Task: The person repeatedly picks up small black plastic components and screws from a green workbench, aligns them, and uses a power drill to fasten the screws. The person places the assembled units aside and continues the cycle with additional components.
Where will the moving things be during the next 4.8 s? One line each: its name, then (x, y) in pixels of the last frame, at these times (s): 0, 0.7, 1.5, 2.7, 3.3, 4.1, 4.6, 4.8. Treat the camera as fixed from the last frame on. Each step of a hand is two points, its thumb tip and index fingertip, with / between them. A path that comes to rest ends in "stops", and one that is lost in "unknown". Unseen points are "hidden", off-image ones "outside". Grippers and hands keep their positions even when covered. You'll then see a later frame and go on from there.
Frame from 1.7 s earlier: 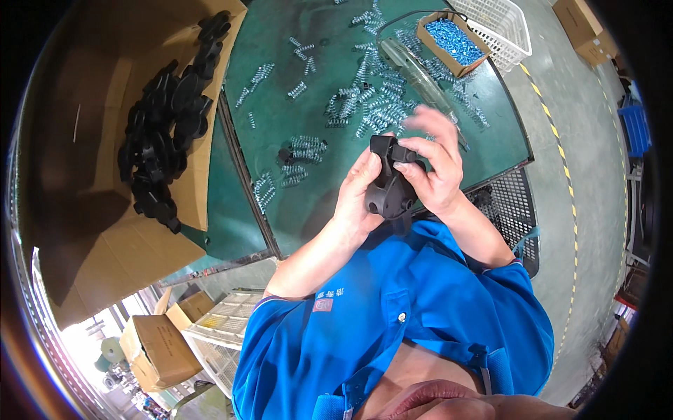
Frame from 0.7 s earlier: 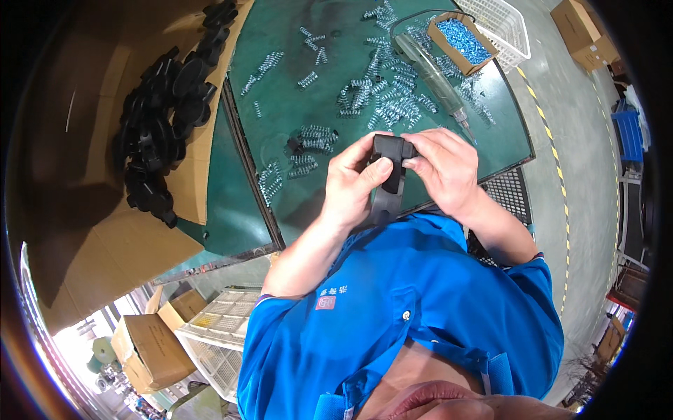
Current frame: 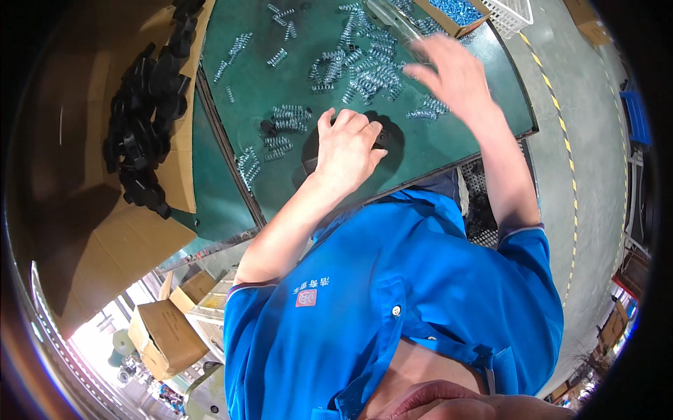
green electric screwdriver: (400, 23) (470, 47) (469, 67) (410, 37) (405, 48) stops
black plastic housing with round disc: (370, 142) (368, 138) (365, 142) (364, 140) (368, 170) hidden hidden hidden
small black plastic cap: (382, 138) (396, 134) (397, 133) (393, 133) (383, 126) hidden hidden hidden
left hand: (378, 154)/(377, 126) (393, 146)/(391, 121) (395, 147)/(392, 122) (393, 145)/(388, 126) (355, 118)/(393, 128) (367, 134)/(366, 121) (261, 171)/(254, 166) (266, 152)/(254, 147)
right hand: (406, 76)/(416, 56) (438, 75)/(442, 37) (415, 100)/(429, 64) (369, 87)/(410, 29) (395, 110)/(382, 81) (494, 81)/(490, 70) (460, 11)/(465, 6) (461, 7)/(468, 6)

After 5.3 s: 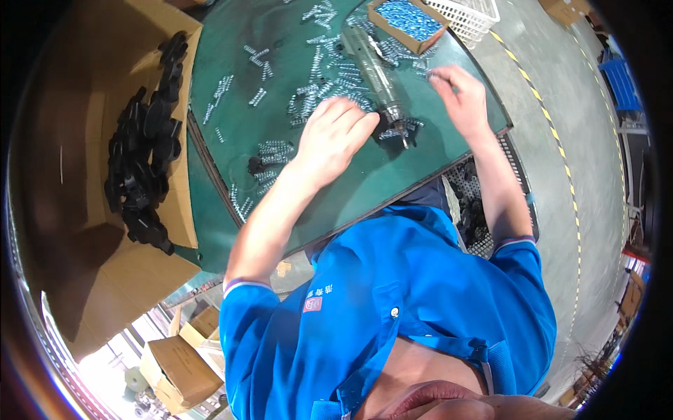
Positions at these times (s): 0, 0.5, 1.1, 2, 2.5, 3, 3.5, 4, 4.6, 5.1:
green electric screwdriver: (375, 77) (387, 66) stops
small black plastic cap: (254, 165) (254, 165) (254, 165) (254, 165) (270, 148) (314, 165) (319, 174) (280, 185) (257, 190) (301, 168)
metal coil spring: hidden hidden hidden (333, 183) (271, 190) (310, 169) hidden hidden hidden hidden
small blue screw: (430, 73) (468, 156) (445, 138) stops
left hand: (359, 133)/(364, 124) (412, 118)/(420, 107) (421, 118)/(427, 109) (333, 189)/(336, 173) (264, 199)/(263, 192) (303, 172)/(310, 165) (309, 177)/(320, 170) (268, 186)/(284, 176) (260, 197)/(258, 187) (290, 168)/(306, 169)
right hand: (434, 81)/(435, 73) (472, 159)/(475, 153) (447, 141)/(450, 138) (335, 133)/(327, 125) (275, 156)/(272, 142) (323, 174)/(318, 154) (337, 182)/(314, 158) (306, 185)/(278, 145) (274, 192)/(257, 179) (310, 177)/(292, 156)

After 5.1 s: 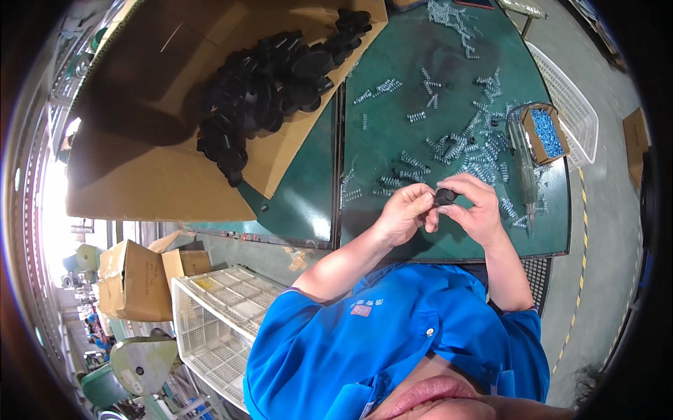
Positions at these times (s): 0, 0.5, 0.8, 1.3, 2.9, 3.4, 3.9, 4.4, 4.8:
green electric screwdriver: (524, 165) (524, 165) (524, 165) (524, 165) (524, 165) (524, 165) (521, 151) (559, 184) (556, 203)
black plastic housing with round disc: hidden hidden (312, 87) (436, 191) (463, 232) (455, 216) (450, 217) (456, 219) (446, 217)
small black plastic cap: (445, 196) (509, 190) (502, 201) (502, 189) (494, 210) (471, 218) stops
small blue screw: (529, 234) (529, 234) (529, 234) (529, 234) (529, 234) (529, 234) (520, 235) (509, 237) (483, 213)
left hand: (426, 190)/(433, 199) (323, 82)/(329, 71) (313, 80)/(318, 66) (407, 149)/(436, 156) (473, 216)/(478, 196) (462, 232)/(468, 209) (456, 231)/(466, 210) (459, 231)/(469, 212) (461, 231)/(471, 214)
right hand: (441, 207)/(442, 184) (503, 198)/(508, 177) (494, 209)/(499, 189) (491, 195)/(500, 172) (484, 220)/(495, 204) (473, 229)/(484, 223) (513, 176)/(531, 161) (539, 198)/(545, 173) (527, 216)/(535, 190)

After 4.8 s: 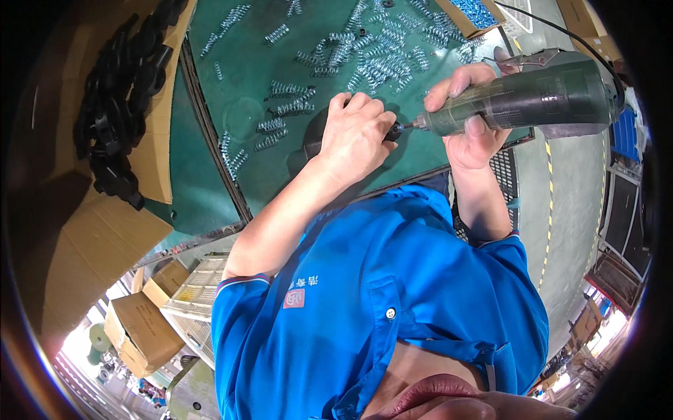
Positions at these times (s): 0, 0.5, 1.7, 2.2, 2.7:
green electric screwdriver: (520, 100) (506, 92) (406, 35) (447, 51) (447, 51)
black plastic housing with round disc: (363, 134) (362, 136) (375, 152) (387, 167) (515, 222)
small black plastic cap: (394, 131) (395, 131) (391, 117) (411, 123) hidden
left hand: (387, 146)/(392, 123) (387, 147)/(391, 120) (394, 134)/(394, 119) (377, 107)/(410, 123) (470, 179)/(468, 171)
right hand: (471, 122)/(475, 79) (449, 123)/(463, 60) (421, 72)/(427, 32) (421, 127)/(398, 103) (519, 196)/(525, 177)

